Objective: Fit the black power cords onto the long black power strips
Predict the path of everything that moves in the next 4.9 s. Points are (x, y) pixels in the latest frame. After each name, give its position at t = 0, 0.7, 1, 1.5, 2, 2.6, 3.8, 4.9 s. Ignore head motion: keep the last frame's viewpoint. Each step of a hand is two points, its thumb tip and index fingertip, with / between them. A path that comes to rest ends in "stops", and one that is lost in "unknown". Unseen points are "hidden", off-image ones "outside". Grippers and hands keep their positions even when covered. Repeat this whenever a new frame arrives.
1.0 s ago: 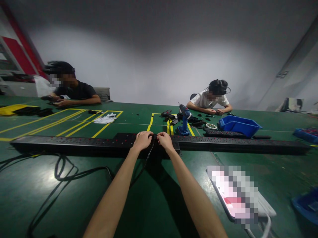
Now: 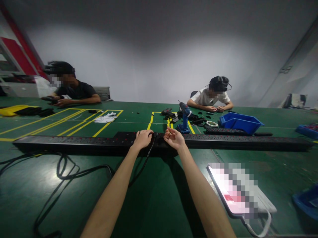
right hand: (170, 129)/(170, 127) (170, 129)/(169, 127) (170, 129)/(170, 127) (168, 129)/(167, 128) (168, 129)/(167, 128) (169, 129)/(167, 128) (160, 132)/(158, 132) (153, 136)/(155, 131)

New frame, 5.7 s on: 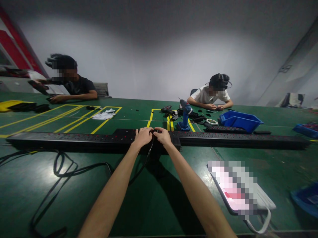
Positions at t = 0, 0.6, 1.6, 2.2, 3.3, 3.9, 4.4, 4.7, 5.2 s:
black power cord with plug: (153, 134) (153, 133) (160, 143) (160, 158) (162, 156) stops
right hand: (152, 133)/(153, 128) (153, 132)/(154, 127) (158, 144)/(158, 142) (159, 156)/(159, 156) (190, 130)/(189, 132) (187, 130)/(186, 132) (184, 130)/(184, 132) stops

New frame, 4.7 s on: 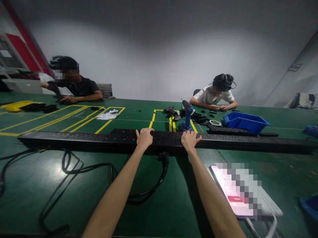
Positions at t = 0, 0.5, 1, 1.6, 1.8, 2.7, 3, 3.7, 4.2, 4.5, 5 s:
black power cord with plug: (164, 157) (164, 157) (164, 157) (164, 157) (164, 157) (164, 157) (164, 157) (164, 159) (160, 158) (158, 145) (159, 135)
right hand: (186, 132)/(186, 133) (186, 132)/(186, 133) (186, 132)/(185, 133) (185, 133)/(184, 133) (182, 133)/(181, 132) (176, 140)/(171, 138) (175, 141)/(170, 138) (161, 160)/(169, 160) (159, 162)/(161, 159) (157, 152)/(156, 145) (159, 128)/(161, 128)

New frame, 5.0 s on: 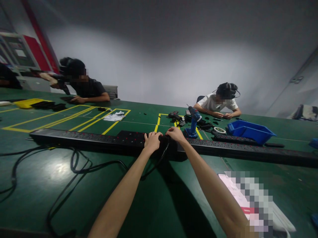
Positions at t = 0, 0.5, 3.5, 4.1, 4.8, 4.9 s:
left hand: (158, 140)/(162, 136) (158, 139)/(162, 134) (175, 128)/(171, 130) (164, 134)/(165, 135) stops

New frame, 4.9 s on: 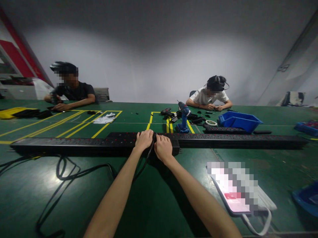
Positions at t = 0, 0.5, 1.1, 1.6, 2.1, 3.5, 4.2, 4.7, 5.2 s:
right hand: (156, 142)/(156, 135) (156, 142)/(156, 135) (156, 142)/(156, 135) (156, 142)/(156, 135) (156, 142)/(156, 135) (154, 134)/(157, 131) stops

